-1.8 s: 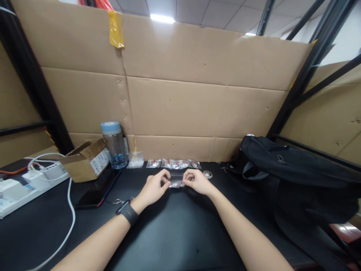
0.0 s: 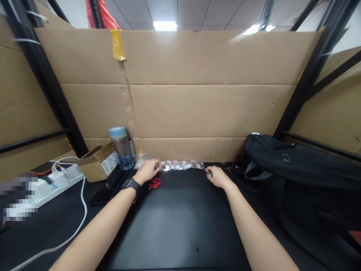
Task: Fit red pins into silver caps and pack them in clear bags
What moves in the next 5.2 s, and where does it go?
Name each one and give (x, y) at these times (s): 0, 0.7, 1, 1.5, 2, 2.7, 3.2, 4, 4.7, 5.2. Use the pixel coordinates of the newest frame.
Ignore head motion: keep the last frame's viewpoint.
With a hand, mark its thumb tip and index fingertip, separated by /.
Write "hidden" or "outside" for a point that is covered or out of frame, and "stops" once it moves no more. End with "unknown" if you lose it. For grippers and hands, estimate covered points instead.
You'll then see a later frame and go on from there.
silver cap: (209, 173) (199, 174) (178, 172) (171, 173) (171, 174) (172, 176) (176, 185) (178, 188) stops
red pin: hidden (167, 172) (174, 173) hidden hidden (179, 178) (183, 185) (184, 187) hidden hidden
silver cap: hidden hidden hidden hidden hidden hidden hidden (203, 176) (176, 174) (176, 176)
left hand: (161, 169)/(161, 169) (165, 172)/(167, 171) (173, 173)/(174, 176) (174, 174)/(175, 178) (172, 175)/(174, 176) (173, 176)/(178, 176) (163, 182)/(170, 179) (153, 178)/(154, 180) (174, 178)/(172, 178) (177, 178)/(178, 176)
right hand: (209, 176)/(206, 173) (201, 179)/(198, 173) (180, 179)/(181, 169) (175, 182)/(178, 170) (175, 183)/(179, 175) (178, 182)/(179, 185) (184, 183)/(185, 185) (203, 180)/(200, 176) (179, 182)/(177, 170) (178, 183)/(177, 171)

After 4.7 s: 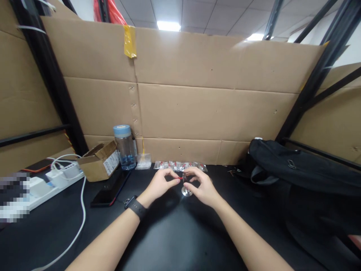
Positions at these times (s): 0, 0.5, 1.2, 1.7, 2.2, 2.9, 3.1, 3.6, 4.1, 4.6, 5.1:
silver cap: (183, 177) (183, 178) (183, 179) (183, 180) (184, 179) (183, 178) (183, 179) (184, 177) (185, 180) (186, 181) (188, 186)
red pin: (180, 179) (181, 179) (181, 180) hidden hidden hidden hidden (182, 178) (183, 179) (184, 181) (185, 185)
left hand: (180, 180)/(178, 180) (184, 180)/(184, 178) (182, 181)/(184, 181) (180, 181)/(184, 181) (180, 181)/(182, 182) (180, 181)/(182, 182) (180, 180)/(182, 181) (182, 179)/(182, 181) (183, 180)/(183, 182) (184, 182)/(184, 184) (185, 187)/(186, 187)
right hand: (186, 185)/(185, 173) (185, 186)/(184, 173) (185, 186)/(184, 173) (184, 188)/(183, 175) (183, 186)/(184, 175) (185, 186)/(184, 176) (184, 187)/(184, 177) (185, 184)/(185, 176) (187, 179)/(187, 180) (187, 180)/(186, 185) (187, 180)/(188, 185)

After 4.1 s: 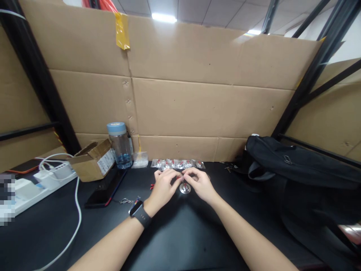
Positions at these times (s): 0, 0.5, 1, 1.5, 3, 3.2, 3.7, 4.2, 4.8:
silver cap: (183, 177) (184, 179) (186, 183) (177, 184) (176, 182) (176, 182) (176, 182) (176, 183) (174, 181)
red pin: (181, 177) (181, 179) (183, 182) (175, 182) (176, 180) (176, 180) hidden hidden hidden
clear zip bag: hidden hidden hidden hidden (141, 159) (142, 158) (182, 166) (185, 172) (185, 172)
left hand: (181, 177)/(181, 180) (181, 179)/(181, 181) (183, 185)/(184, 184) (176, 180)/(178, 183) (137, 166)/(141, 163) (139, 161)/(141, 163) (181, 177)/(184, 174) (176, 181)/(180, 180) (174, 178)/(172, 180)
right hand: (184, 176)/(184, 178) (185, 177)/(184, 182) (185, 178)/(186, 183) (204, 180)/(201, 172) (205, 181)/(202, 178) (204, 179)/(201, 175) (188, 190)/(184, 191) (189, 187)/(186, 189) (194, 186)/(192, 188)

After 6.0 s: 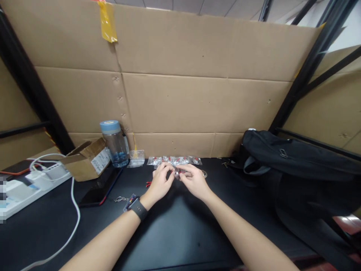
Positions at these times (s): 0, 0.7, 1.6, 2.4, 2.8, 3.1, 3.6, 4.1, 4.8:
silver cap: (178, 174) (194, 164) (199, 167) (195, 178) hidden hidden hidden hidden hidden
silver cap: (176, 174) (191, 164) (198, 167) (193, 179) hidden hidden hidden hidden hidden
clear zip bag: (180, 168) (180, 168) (189, 178) (186, 177) (187, 177) (186, 176) (182, 175) (181, 179) (180, 179)
left hand: (174, 172)/(175, 174) (174, 175)/(171, 159) (184, 194)/(192, 189) (185, 196)/(193, 189) (184, 196)/(192, 190) (177, 188)/(184, 186) (176, 179)/(176, 181) (172, 182)/(178, 176) (177, 180)/(176, 182)
right hand: (180, 174)/(176, 166) (190, 169)/(191, 160) (199, 177)/(196, 170) (196, 187)/(193, 182) (190, 178)/(188, 173) (185, 178)/(184, 172) (189, 177)/(190, 178) (191, 179)/(184, 177) (184, 179)/(182, 175)

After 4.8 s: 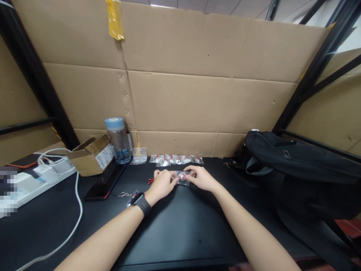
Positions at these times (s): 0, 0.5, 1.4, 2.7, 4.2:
clear zip bag: (182, 178) (186, 165) stops
silver cap: hidden hidden (203, 172) (179, 172) (182, 178)
red pin: hidden hidden (159, 170) (178, 173) (179, 178)
left hand: (178, 178)/(178, 181) (165, 169)/(167, 170) (160, 169)/(160, 172) (178, 173)/(179, 176) (181, 184)/(182, 173)
right hand: (186, 177)/(184, 174) (193, 166)/(189, 161) (204, 176)/(200, 169) (178, 178)/(182, 176) (185, 178)/(184, 180)

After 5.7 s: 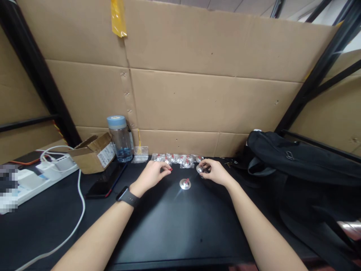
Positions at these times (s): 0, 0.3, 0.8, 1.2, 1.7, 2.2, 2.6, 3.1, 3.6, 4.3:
silver cap: (185, 184) (185, 184) (185, 184) (185, 184) (185, 184) (185, 184) (185, 184) (184, 184) (185, 168) (181, 177)
red pin: (187, 181) (187, 181) (187, 181) (187, 181) (187, 181) (186, 181) (186, 181) (186, 181) (189, 169) (184, 175)
silver cap: (200, 169) (184, 169) (181, 171) (180, 171) (181, 173) (180, 179) (173, 179) (177, 180) (178, 168) (180, 177)
red pin: (170, 170) (177, 170) (179, 172) (178, 173) (179, 173) (179, 176) (176, 177) (174, 178) (174, 169) (177, 177)
left hand: (171, 172)/(172, 171) (179, 172)/(179, 172) (180, 172)/(180, 173) (179, 172)/(180, 174) (180, 172)/(180, 175) (178, 170)/(181, 171) (178, 179)/(179, 180) (176, 178)/(175, 182) (176, 170)/(175, 171) (178, 176)/(178, 178)
right hand: (202, 175)/(199, 168) (187, 178)/(187, 169) (182, 180)/(185, 171) (181, 181)/(184, 169) (184, 175)/(183, 173) (184, 176)/(183, 178) (185, 180)/(183, 177) (187, 182)/(183, 184) (189, 169)/(190, 167) (181, 177)/(180, 172)

